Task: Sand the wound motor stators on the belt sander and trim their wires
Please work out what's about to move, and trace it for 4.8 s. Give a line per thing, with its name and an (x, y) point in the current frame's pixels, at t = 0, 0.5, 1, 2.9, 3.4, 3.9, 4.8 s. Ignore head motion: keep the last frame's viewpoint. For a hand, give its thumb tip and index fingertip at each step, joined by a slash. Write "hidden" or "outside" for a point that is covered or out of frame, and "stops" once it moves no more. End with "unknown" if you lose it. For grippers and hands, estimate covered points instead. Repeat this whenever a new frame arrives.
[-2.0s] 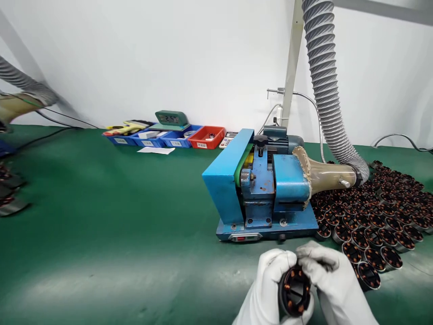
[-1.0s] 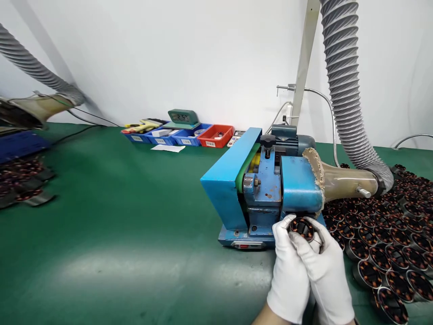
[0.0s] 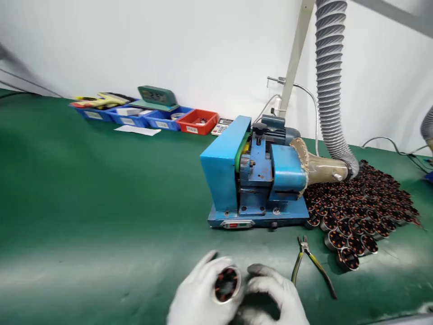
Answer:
copper-wound motor stator: (227, 283) hidden hidden outside stops
copper-wound motor stator: (335, 240) (335, 240) (290, 298) (291, 255) (292, 283) (305, 294) (285, 206)
right hand: (249, 304)/(253, 288) (326, 245)/(327, 243) (309, 275)/(301, 258) (298, 278)/(296, 254) (305, 283)/(300, 258) (304, 260)/(299, 257) (280, 206)/(283, 199)

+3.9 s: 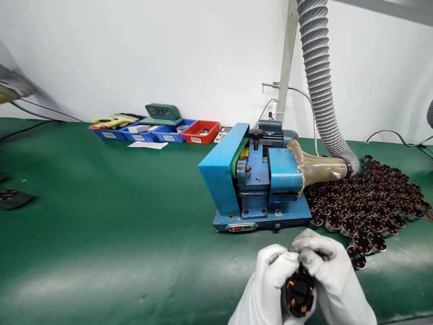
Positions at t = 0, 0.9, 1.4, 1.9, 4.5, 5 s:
copper-wound motor stator: (298, 292) (283, 200) (282, 228) (284, 263) hidden hidden
copper-wound motor stator: (356, 257) (356, 257) (356, 257) (356, 257) (347, 259) (297, 282)
left hand: (301, 293)/(296, 259) (286, 210)/(279, 202) (298, 248)/(280, 225) (293, 278)/(279, 243) unknown
right hand: (297, 260)/(294, 258) (279, 208)/(283, 201) (286, 245)/(287, 227) (310, 237)/(306, 229) (333, 259)/(337, 267) (308, 273)/(306, 267)

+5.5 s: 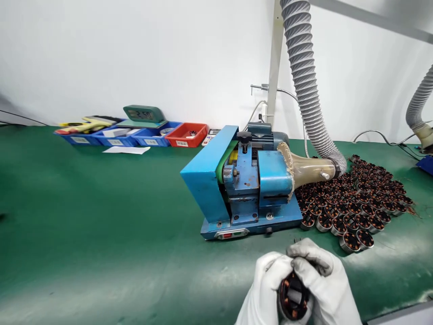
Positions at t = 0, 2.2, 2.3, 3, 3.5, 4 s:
copper-wound motor stator: (294, 296) hidden (279, 287) (272, 225) (276, 211) (277, 260)
right hand: (290, 267)/(289, 257) (315, 236)/(307, 242) (317, 231)/(308, 234) (265, 230)/(273, 214) (270, 210)/(274, 202) (276, 262)/(280, 244)

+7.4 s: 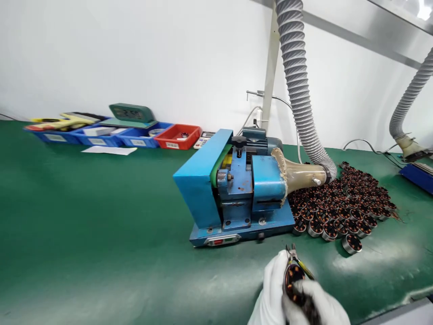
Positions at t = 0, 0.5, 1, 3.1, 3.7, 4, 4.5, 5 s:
copper-wound motor stator: hidden (287, 313) (269, 241) (275, 288) (269, 229) (270, 218) (272, 242) (272, 219)

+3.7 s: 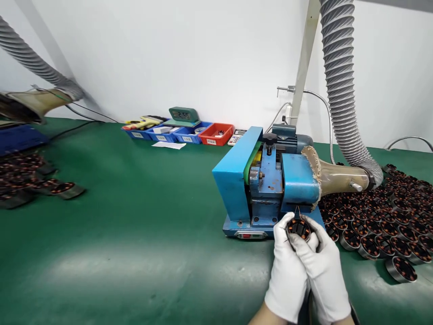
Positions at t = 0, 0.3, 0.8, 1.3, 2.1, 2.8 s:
copper-wound motor stator: (298, 230) (299, 216) (301, 240) (300, 217) (296, 288) (303, 236)
left hand: (308, 234)/(291, 216) (310, 219)/(295, 208) (315, 242)/(294, 224) (311, 221)/(298, 207) (302, 297)/(293, 251) (309, 241)/(292, 221)
right hand: (290, 234)/(297, 219) (292, 217)/(298, 209) (292, 243)/(303, 228) (293, 215)/(300, 209) (332, 249)/(325, 240) (290, 239)/(298, 222)

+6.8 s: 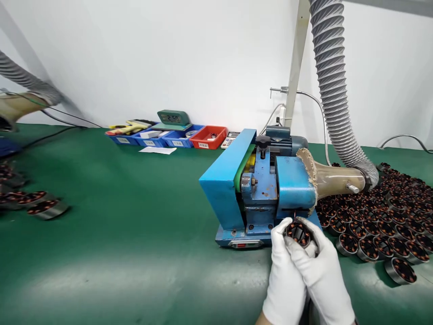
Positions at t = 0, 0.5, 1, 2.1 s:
copper-wound motor stator: (298, 237) (301, 243) (310, 323) outside
left hand: (298, 239)/(289, 224) (301, 245)/(293, 229) outside/(313, 300) (316, 323)/(301, 289)
right hand: (287, 237)/(294, 221) (290, 246)/(294, 231) unknown

